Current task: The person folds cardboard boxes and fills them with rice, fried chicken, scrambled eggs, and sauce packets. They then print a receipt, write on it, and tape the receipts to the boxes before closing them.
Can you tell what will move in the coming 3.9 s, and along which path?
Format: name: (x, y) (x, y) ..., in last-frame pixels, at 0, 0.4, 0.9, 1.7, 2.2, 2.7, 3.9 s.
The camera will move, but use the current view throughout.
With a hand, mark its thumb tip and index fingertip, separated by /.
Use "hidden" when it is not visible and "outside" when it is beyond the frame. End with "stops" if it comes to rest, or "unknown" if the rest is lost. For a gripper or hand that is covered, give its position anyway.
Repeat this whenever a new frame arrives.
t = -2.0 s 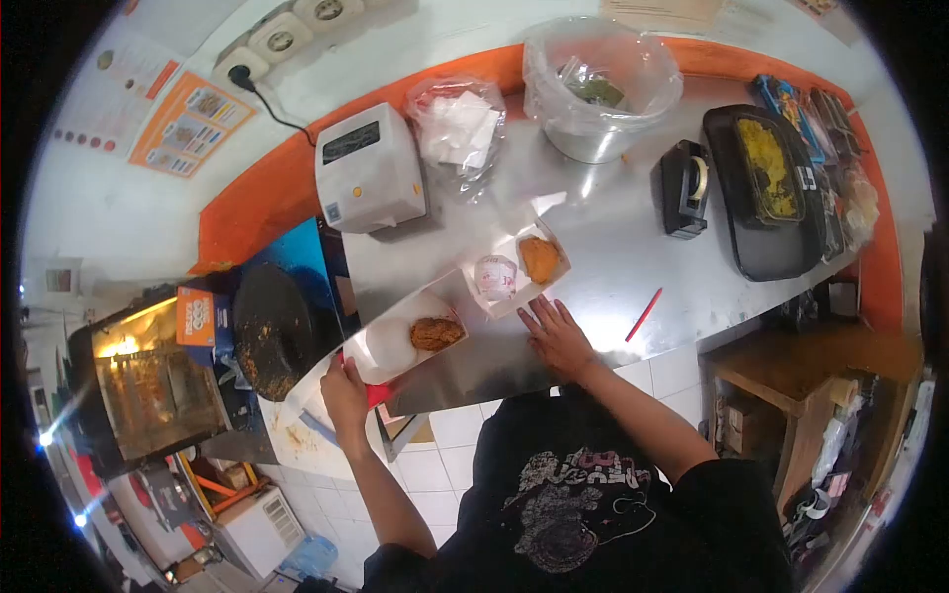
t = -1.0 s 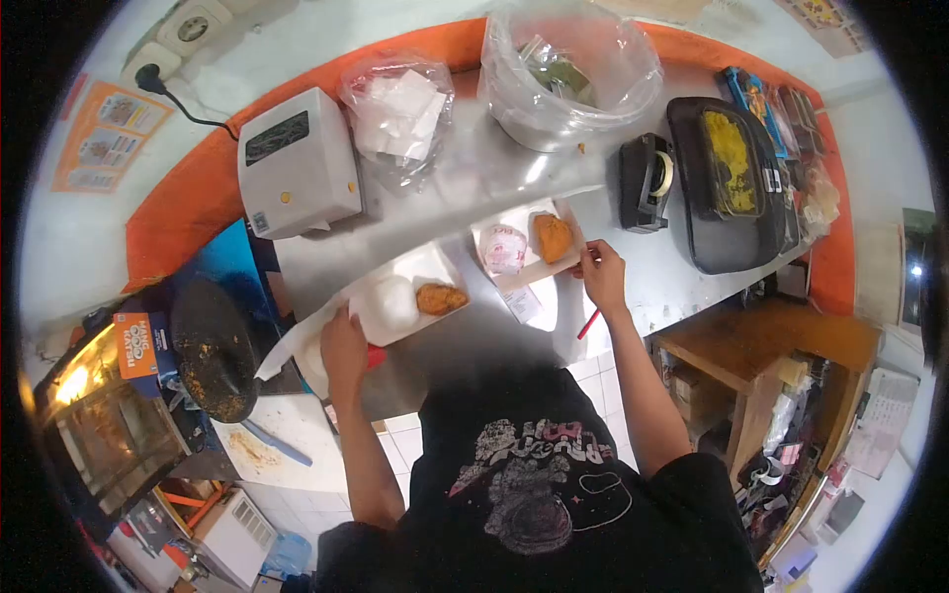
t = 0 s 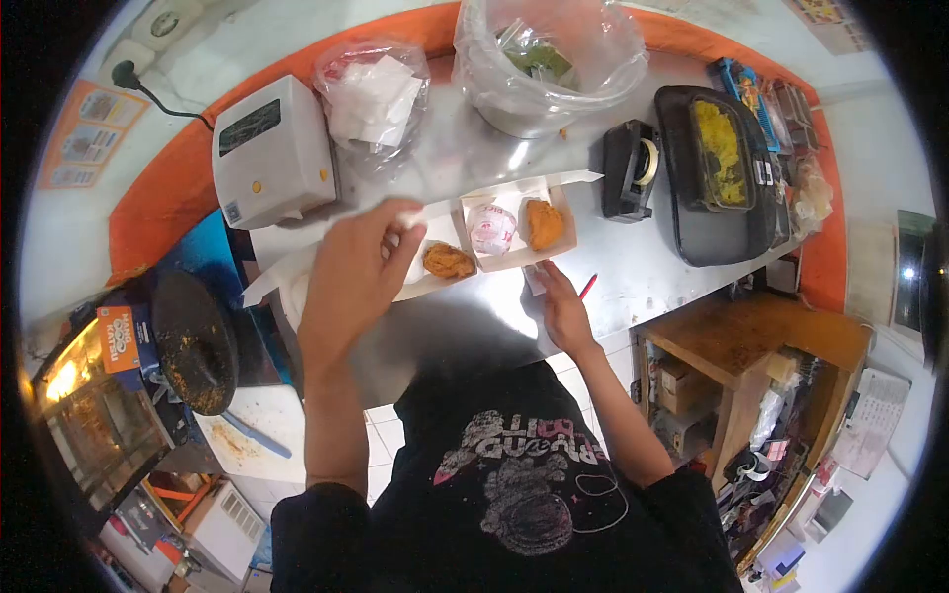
small dark clear packet: hidden (587, 322) hidden hidden hidden (587, 350) (584, 339)
clear packet of green sauce: hidden hidden hidden (569, 9) (539, 15) (443, 264) (328, 305)
clear packet of green sauce: hidden hidden hidden (568, 9) (538, 16) (440, 266) (439, 252)
left hand: (414, 225)/(406, 213) (549, 55)/(550, 31) (527, 56)/(524, 57) outside outside/(515, 2) (419, 259)/(397, 256) (426, 274)/(421, 253)
right hand: (549, 292)/(542, 271) (617, 326)/(614, 320) (618, 379)/(616, 374) (617, 368)/(614, 360) (605, 370)/(605, 361) (586, 364)/(584, 357) (590, 351)/(591, 341)

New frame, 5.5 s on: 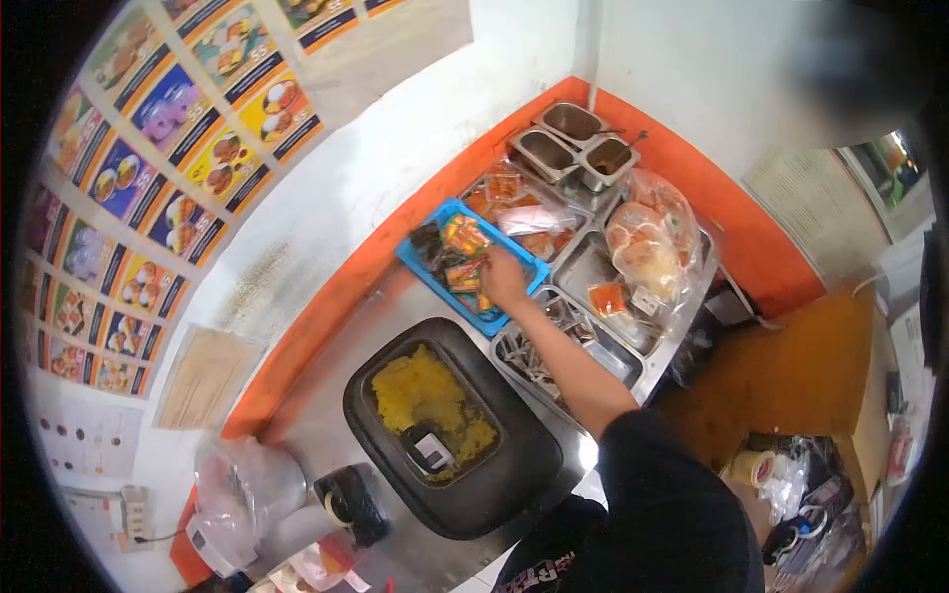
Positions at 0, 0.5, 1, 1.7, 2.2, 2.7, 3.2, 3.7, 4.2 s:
orange and green sauce sachet: hidden (370, 568) outside hidden hidden hidden hidden hidden hidden
orange and green sauce sachet: hidden (444, 511) (353, 577) (290, 579) stops

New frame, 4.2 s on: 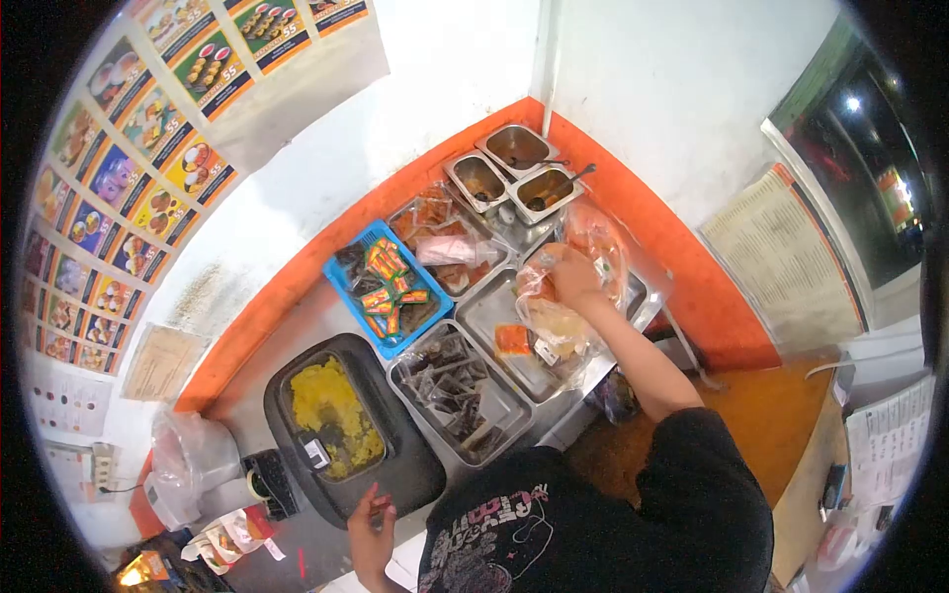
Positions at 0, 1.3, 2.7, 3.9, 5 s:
clear pouch of orange sauce: hidden (343, 496) (535, 469) (213, 553) hidden
clear pouch of orange sauce: hidden (335, 538) (397, 419) hidden hidden
left hand: (392, 507)/(375, 483) (316, 522)/(319, 511) (371, 394)/(373, 389) outside outside
right hand: (554, 267)/(559, 260) (348, 488)/(347, 475) (536, 466)/(548, 463) (211, 550)/(210, 544) outside

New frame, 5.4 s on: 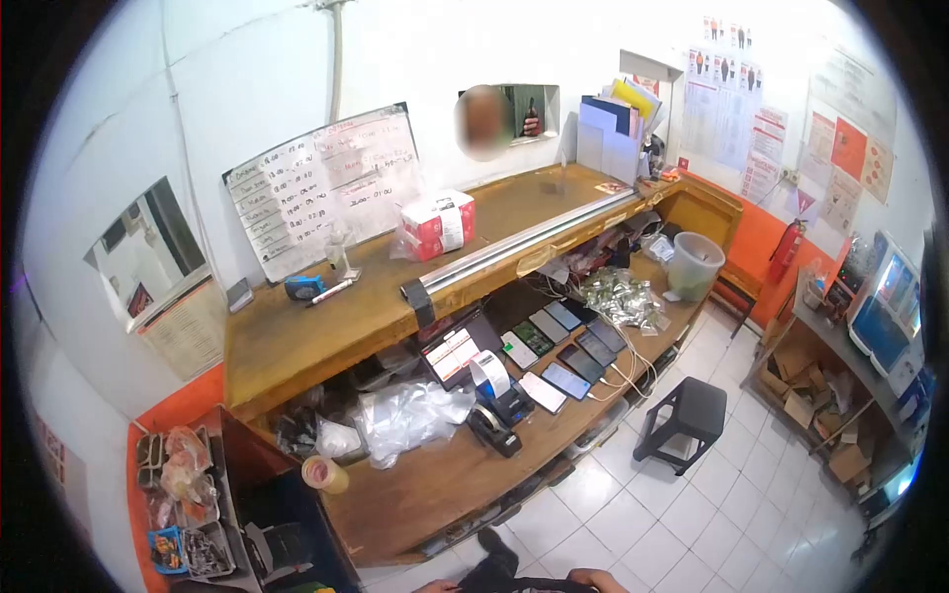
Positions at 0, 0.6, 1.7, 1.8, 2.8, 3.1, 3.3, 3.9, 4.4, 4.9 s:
bagged red and white takeaway box: (436, 225) (436, 225) (509, 174) (505, 176) (511, 159) (511, 159) hidden hidden hidden hidden
long printed receipt: (489, 372) (489, 372) (489, 372) (489, 372) (497, 381) (497, 386) (501, 367) (522, 370) (530, 327) (503, 329)
receipt stub with barcode: hidden hidden hidden hidden hidden hidden hidden (519, 391) (484, 370) hidden
left hand: (462, 565)/(464, 558) (429, 539)/(430, 538) (518, 540)/(514, 542) (511, 533)/(505, 534) (490, 417)/(481, 419) (503, 387)/(497, 385) (512, 387)/(508, 385) (509, 378)/(513, 385) (470, 365)/(459, 357) (482, 347)/(481, 359)
right hand: (574, 575)/(571, 578) (497, 357)/(502, 363) (505, 137)/(505, 139) (512, 146)/(512, 146) (503, 398)/(497, 391) (516, 409)/(511, 410) (515, 367)/(507, 360) (522, 367)/(516, 369) (527, 310)/(527, 319) (522, 292)/(510, 290)

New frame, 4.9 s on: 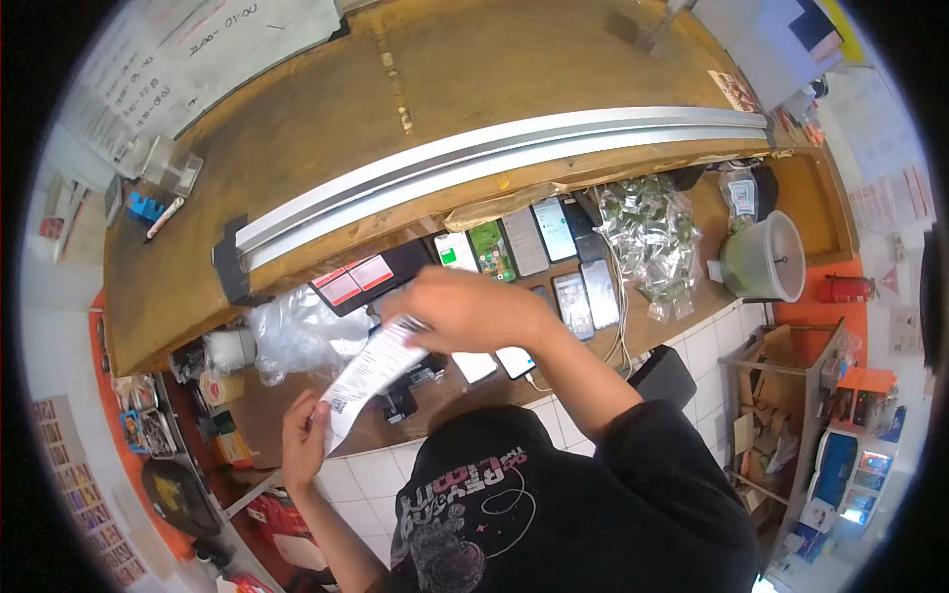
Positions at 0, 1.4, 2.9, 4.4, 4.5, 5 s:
long printed receipt: (371, 371) (257, 580) outside stops
black mesh food cover: (181, 497) (181, 497) (181, 497) (169, 488) (167, 488) (148, 506)
left hand: (327, 398)/(327, 410) outside outside (245, 591)/(239, 590) (244, 589)/(238, 589) (227, 582)/(221, 581)
right hand: (408, 345)/(387, 324) (237, 565)/(230, 559) outside (181, 498)/(192, 504) (178, 497)/(188, 504) (151, 519)/(155, 522)

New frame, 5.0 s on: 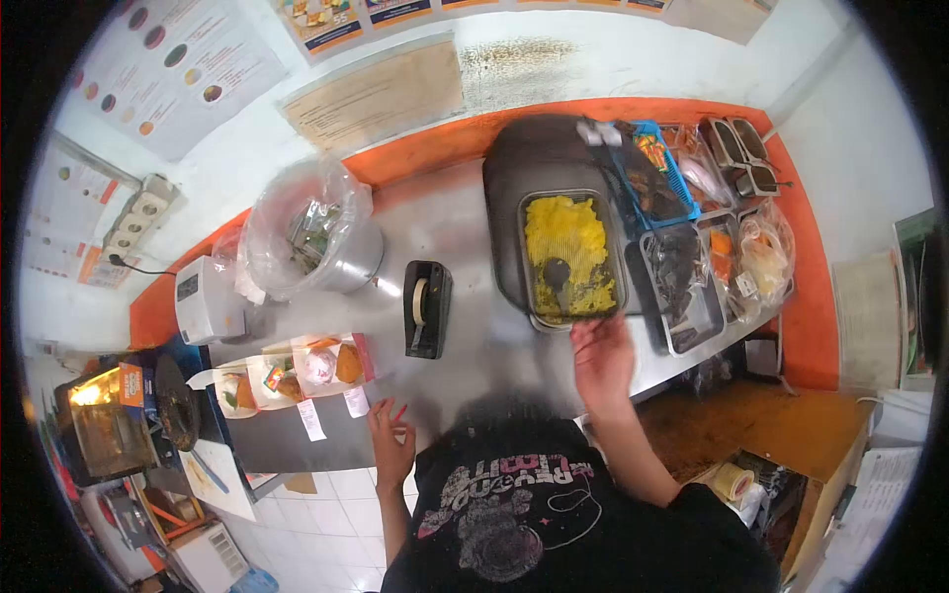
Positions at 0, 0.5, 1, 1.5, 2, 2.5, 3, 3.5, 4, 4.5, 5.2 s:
black mesh food cover: (571, 205) (591, 106) stops
metal serving spoon: (556, 276) (561, 280) (559, 278) (589, 248) (580, 272) (584, 290) (550, 307) (587, 301) (322, 376) (268, 378) (601, 268)
scoop of scrambled egg: hidden hidden hidden hidden hidden hidden hidden (564, 300) (301, 385) (257, 400) (278, 385)
left hand: (409, 420)/(394, 394) (538, 353)/(529, 322) (550, 344)/(535, 315) (555, 340)/(522, 297) (553, 338)/(523, 293) (552, 341)/(525, 300) (552, 341)/(531, 304) (487, 391)/(483, 359) (343, 474)/(344, 458) (302, 524)/(303, 512) (519, 395)/(513, 362)
right hand: (622, 308)/(601, 299) (563, 300)/(571, 294) (563, 302)/(572, 295) (593, 268)/(591, 257) (591, 286)/(583, 280) (593, 287)/(587, 287) (559, 317)/(554, 310) (602, 302)/(598, 294) (329, 380)/(328, 375) (278, 393)/(271, 386) (604, 292)/(606, 279)

